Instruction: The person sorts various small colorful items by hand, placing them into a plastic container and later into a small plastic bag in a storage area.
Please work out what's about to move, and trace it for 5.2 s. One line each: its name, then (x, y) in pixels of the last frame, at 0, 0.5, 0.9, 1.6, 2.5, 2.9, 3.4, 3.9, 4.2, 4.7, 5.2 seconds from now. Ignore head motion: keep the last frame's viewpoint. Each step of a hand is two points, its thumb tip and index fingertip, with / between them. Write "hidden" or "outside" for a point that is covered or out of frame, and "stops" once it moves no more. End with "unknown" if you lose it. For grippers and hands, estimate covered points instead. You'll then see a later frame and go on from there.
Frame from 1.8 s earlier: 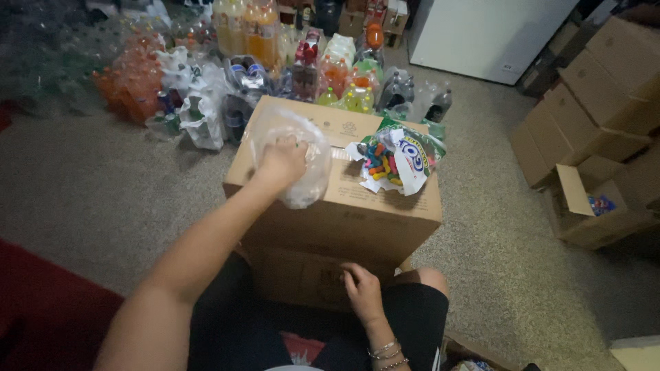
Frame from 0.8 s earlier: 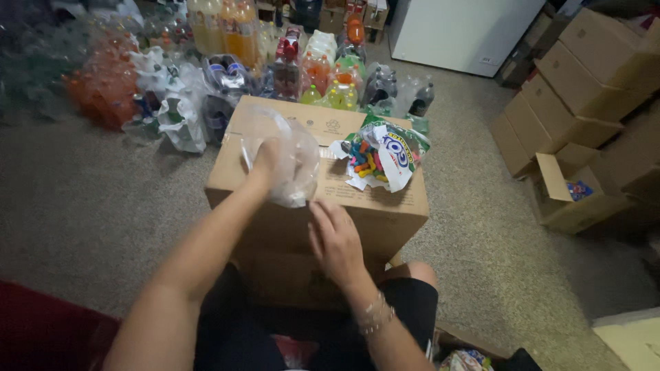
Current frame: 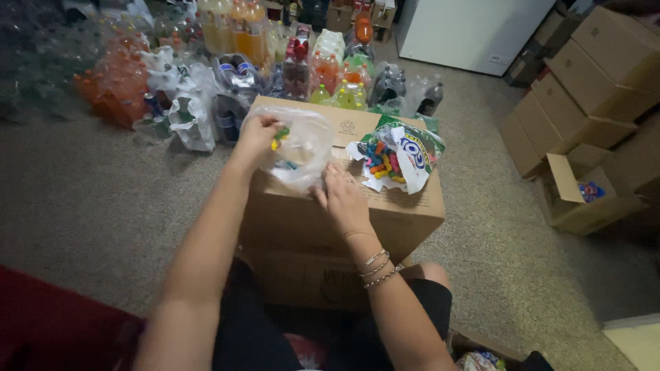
clear plastic bag: (294, 149) (304, 136) (304, 136) (304, 136) (304, 136) (304, 136) (304, 136) (304, 136) (293, 136) (286, 134) (287, 131)
small green candy: (283, 132) (314, 223) (320, 269) hidden hidden hidden hidden hidden hidden hidden hidden
small yellow candy: (274, 145) (288, 242) (302, 274) (296, 280) (360, 202) hidden hidden hidden hidden hidden hidden
small yellow candy: hidden hidden hidden (309, 273) (315, 267) (324, 274) (332, 269) (341, 264) (336, 267) (334, 269) (339, 266)
small blue candy: (292, 165) (292, 165) (292, 165) (292, 165) (292, 165) (292, 165) (292, 165) (292, 165) (296, 175) (303, 192) (311, 211)
left hand: (284, 125)/(286, 123) (310, 215)/(316, 207) (318, 254)/(323, 257) (308, 262)/(312, 263) (311, 266)/(319, 259) (317, 270)/(318, 266) (320, 269)/(320, 264) (297, 194)/(310, 184) (287, 170)/(293, 168) (295, 150)/(295, 151) (297, 223)/(301, 218)
right hand: (315, 188)/(325, 173) (327, 226)/(328, 209) (331, 268)/(329, 265) (369, 170)/(370, 163) (363, 223)/(354, 211) (365, 152)/(377, 160) (324, 272)/(324, 261) (347, 267)/(347, 265) (342, 271)/(341, 267) (341, 272)/(340, 268) (347, 271)/(344, 264)

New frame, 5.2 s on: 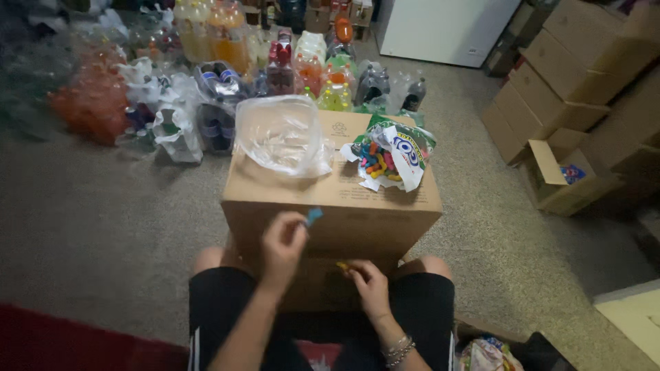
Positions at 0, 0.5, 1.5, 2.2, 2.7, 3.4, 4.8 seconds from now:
green and white candy bag: (391, 155) (391, 155) (391, 155) (391, 155) (391, 155) (398, 146) (406, 126)
small blue candy: (313, 215) (324, 257) (321, 260) hidden hidden hidden hidden
left hand: (300, 228)/(304, 223) (313, 261)/(317, 259) (316, 260)/(322, 257) (321, 268)/(329, 259) (325, 272)/(331, 265) (362, 142)/(366, 139) (366, 101)/(377, 79)
right hand: (351, 271)/(347, 264) (373, 165)/(364, 160) (333, 280)/(325, 265) (366, 189)/(362, 190) (364, 154)/(366, 160) (407, 172)/(409, 173) (450, 123)/(445, 126)

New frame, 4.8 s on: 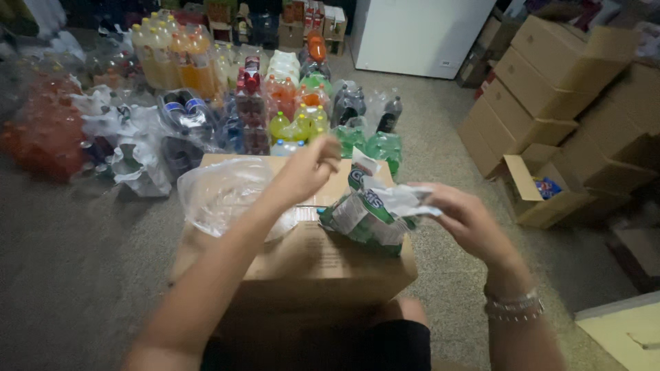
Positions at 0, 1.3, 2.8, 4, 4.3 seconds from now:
green and white candy bag: (371, 209) (406, 212) outside outside outside
left hand: (327, 173)/(338, 148) (398, 194)/(407, 188) (377, 301)/(405, 316) outside/(339, 350) outside
right hand: (419, 209)/(414, 211) (431, 215)/(424, 207) (361, 369)/(405, 326) outside outside

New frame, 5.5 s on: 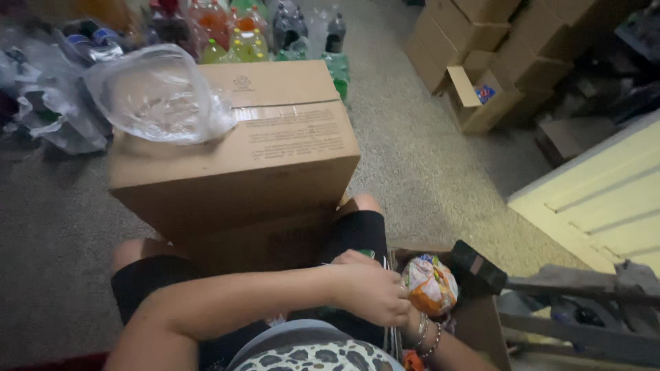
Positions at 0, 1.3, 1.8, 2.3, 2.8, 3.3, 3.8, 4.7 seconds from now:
green and white candy bag: (361, 258) (352, 161) (277, 114) (283, 123) (278, 127) (274, 122) (272, 133) (280, 129)
left hand: (383, 260)/(376, 257) (285, 153)/(275, 162) (243, 75)/(220, 26) (309, 102)/(301, 73) (278, 90)/(279, 77) (266, 69)/(273, 70) (283, 87)/(289, 84) (291, 97)/(276, 54)
right hand: (357, 251)/(362, 233) (355, 139)/(355, 122) (280, 91)/(276, 74) (306, 101)/(294, 77) (342, 72)/(345, 88) (272, 82)/(253, 67) (266, 102)/(247, 103) (295, 100)/(283, 70)

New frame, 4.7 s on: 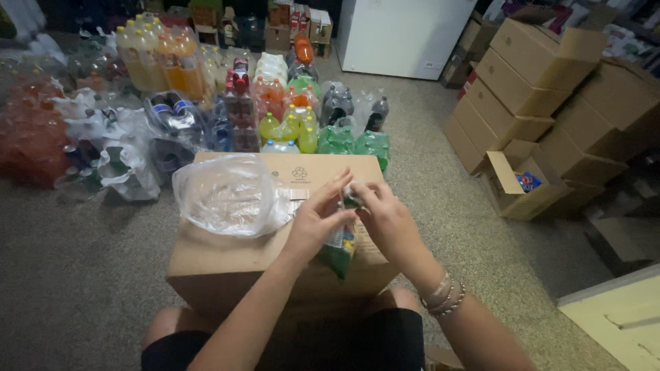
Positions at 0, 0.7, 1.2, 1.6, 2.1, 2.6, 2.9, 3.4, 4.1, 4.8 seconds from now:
green and white candy bag: (340, 239) (335, 246) (329, 249) (374, 308) outside outside outside outside stops
left hand: (358, 215)/(348, 172) (354, 218)/(348, 203) (319, 270)/(318, 231) outside/(345, 346) (300, 341)/(314, 331) (296, 352)/(303, 349) (296, 357)/(301, 356) stops
right hand: (359, 212)/(353, 186) (351, 207)/(383, 172) (305, 290)/(352, 236) (365, 337)/(404, 309) outside outside outside outside outside outside

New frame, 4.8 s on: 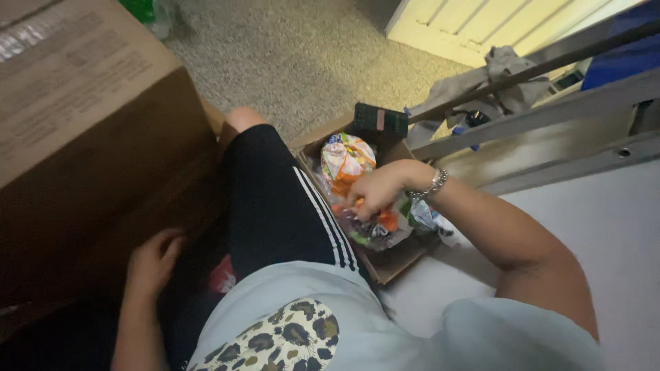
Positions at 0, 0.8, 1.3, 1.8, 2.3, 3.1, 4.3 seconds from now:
orange and clear bag of purple candy: (373, 224) (167, 242) (175, 233) (180, 247) (169, 246) (159, 255) (173, 257)
left hand: (177, 243)/(178, 235) (164, 264)/(140, 238) (169, 252)/(145, 240) (167, 272)/(162, 241) (183, 268)/(160, 246) (167, 277)/(133, 257) (176, 299)/(141, 266)
right hand: (361, 220)/(364, 214) (184, 171)/(185, 170) (208, 197)/(204, 169) (198, 213)/(202, 206) (185, 220)/(171, 221) (188, 218)/(190, 217) (164, 213)/(195, 209)

